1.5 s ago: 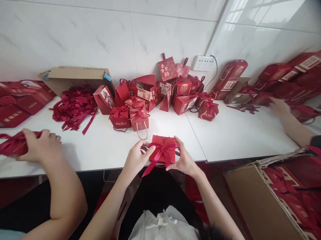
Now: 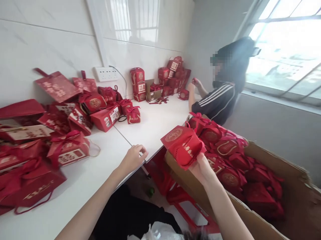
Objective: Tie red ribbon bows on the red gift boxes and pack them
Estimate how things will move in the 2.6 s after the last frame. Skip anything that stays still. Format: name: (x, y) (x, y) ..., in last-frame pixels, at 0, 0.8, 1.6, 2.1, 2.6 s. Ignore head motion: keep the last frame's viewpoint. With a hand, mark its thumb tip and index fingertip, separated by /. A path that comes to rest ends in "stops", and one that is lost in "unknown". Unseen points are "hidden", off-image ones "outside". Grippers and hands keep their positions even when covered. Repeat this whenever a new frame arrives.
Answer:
red gift box with ribbon bow: (183, 146) (179, 150) (182, 155) (207, 154) (230, 150)
left hand: (147, 151)/(145, 154) (127, 145)/(127, 145) (177, 175)/(184, 177) (207, 181)/(213, 180) (198, 136)/(196, 137)
right hand: (201, 152)/(185, 139) (187, 161)/(193, 138) (177, 168)/(208, 144) (198, 167)/(238, 149) (245, 161)/(241, 145)

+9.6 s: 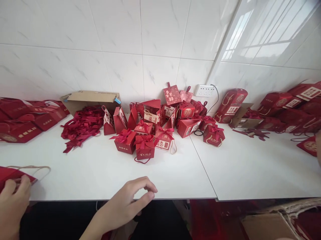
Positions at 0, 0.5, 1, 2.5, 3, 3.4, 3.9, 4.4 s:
red gift box with ribbon and red cord handle: (145, 147) (145, 147) (144, 149) (153, 169) (155, 176) (155, 168) (146, 179) (143, 184)
left hand: (153, 191)/(154, 196) (147, 157)/(149, 158) (143, 142)/(143, 135) (153, 182)/(158, 179) (139, 160)/(139, 162) (133, 155)/(134, 158) (114, 135)/(113, 137) (141, 124)/(142, 128)

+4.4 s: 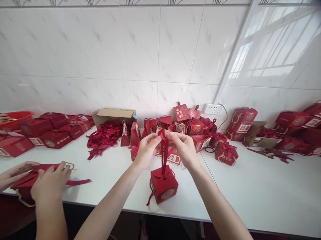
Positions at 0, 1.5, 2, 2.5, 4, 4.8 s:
red gift box with ribbon and red cord handle: (164, 185) (174, 185) (173, 184) (176, 191) (176, 197) (176, 198)
left hand: (162, 136)/(161, 139) (137, 150)/(132, 153) (138, 152)/(132, 156) (144, 171)/(142, 177) (167, 193)/(158, 199) (166, 192)/(157, 198)
right hand: (168, 133)/(164, 137) (231, 170)/(229, 162) (226, 164)/(226, 158) (222, 160)/(223, 160) (188, 193)/(194, 202) (190, 197)/(194, 208)

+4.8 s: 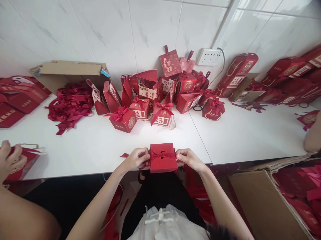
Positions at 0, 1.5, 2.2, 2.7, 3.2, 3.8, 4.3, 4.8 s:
left hand: (152, 155)/(145, 160) (151, 151)/(158, 156) (158, 146)/(160, 147) (155, 150)/(158, 150) (158, 149)/(162, 151) (157, 147)/(161, 156) (155, 148)/(158, 160) (149, 154)/(150, 159)
right hand: (176, 155)/(180, 161) (162, 149)/(159, 148) (161, 150)/(165, 148) (162, 148)/(167, 149) (163, 149)/(164, 150) (164, 154)/(163, 153) (167, 151)/(164, 153) (177, 151)/(174, 155)

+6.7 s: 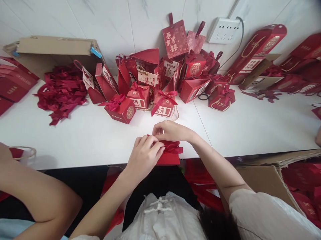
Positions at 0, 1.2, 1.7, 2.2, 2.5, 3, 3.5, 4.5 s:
left hand: (162, 147)/(162, 148) (160, 145)/(163, 135) unknown
right hand: (156, 136)/(154, 139) (170, 132)/(170, 129) (165, 127)/(166, 129) (173, 150)/(180, 155) (175, 151)/(181, 156) (177, 147)/(183, 152) (189, 135)/(188, 141) (155, 127)/(153, 127)

